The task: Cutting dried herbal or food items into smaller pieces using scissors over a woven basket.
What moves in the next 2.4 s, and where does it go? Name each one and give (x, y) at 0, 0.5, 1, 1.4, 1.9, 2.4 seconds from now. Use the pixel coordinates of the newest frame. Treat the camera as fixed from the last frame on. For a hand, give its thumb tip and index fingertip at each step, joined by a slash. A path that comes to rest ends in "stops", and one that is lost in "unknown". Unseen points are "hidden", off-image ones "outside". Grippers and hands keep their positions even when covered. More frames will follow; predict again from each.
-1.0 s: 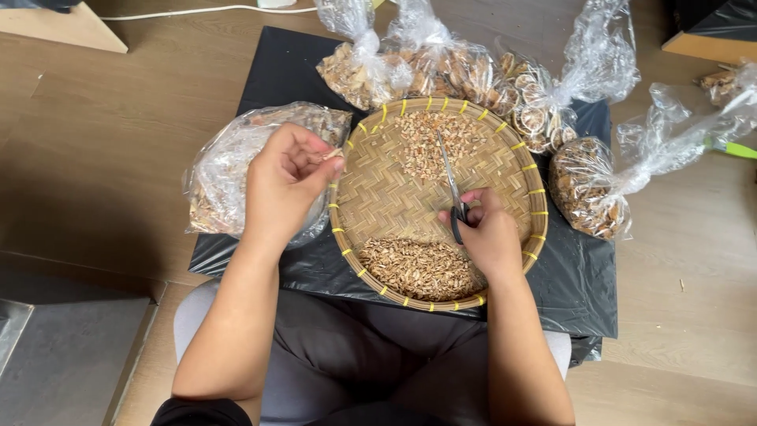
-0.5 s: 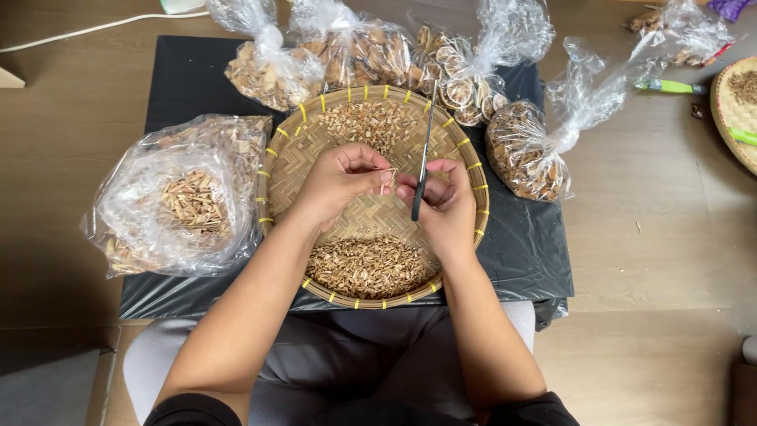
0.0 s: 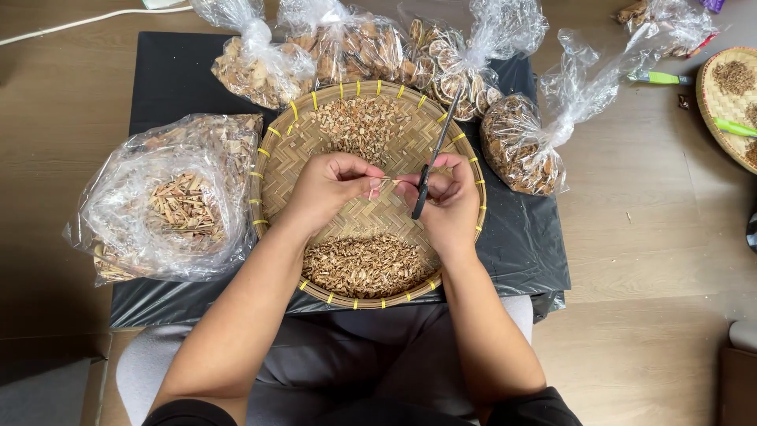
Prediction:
black-handled scissors: (431, 163) (418, 163) (421, 166) (410, 169) (425, 166) (425, 166)
small pale dried herb slice: (386, 180) (386, 188) (383, 190) (383, 193) (387, 196) (387, 200)
left hand: (377, 185)/(377, 176) (379, 197)/(380, 185) (380, 202)/(382, 176) (378, 194)/(377, 184) (388, 206)/(378, 192) (389, 206)/(379, 198)
right hand: (399, 187)/(432, 163) (393, 191)/(423, 165) (394, 196)/(420, 169) (393, 201)/(415, 171) stops

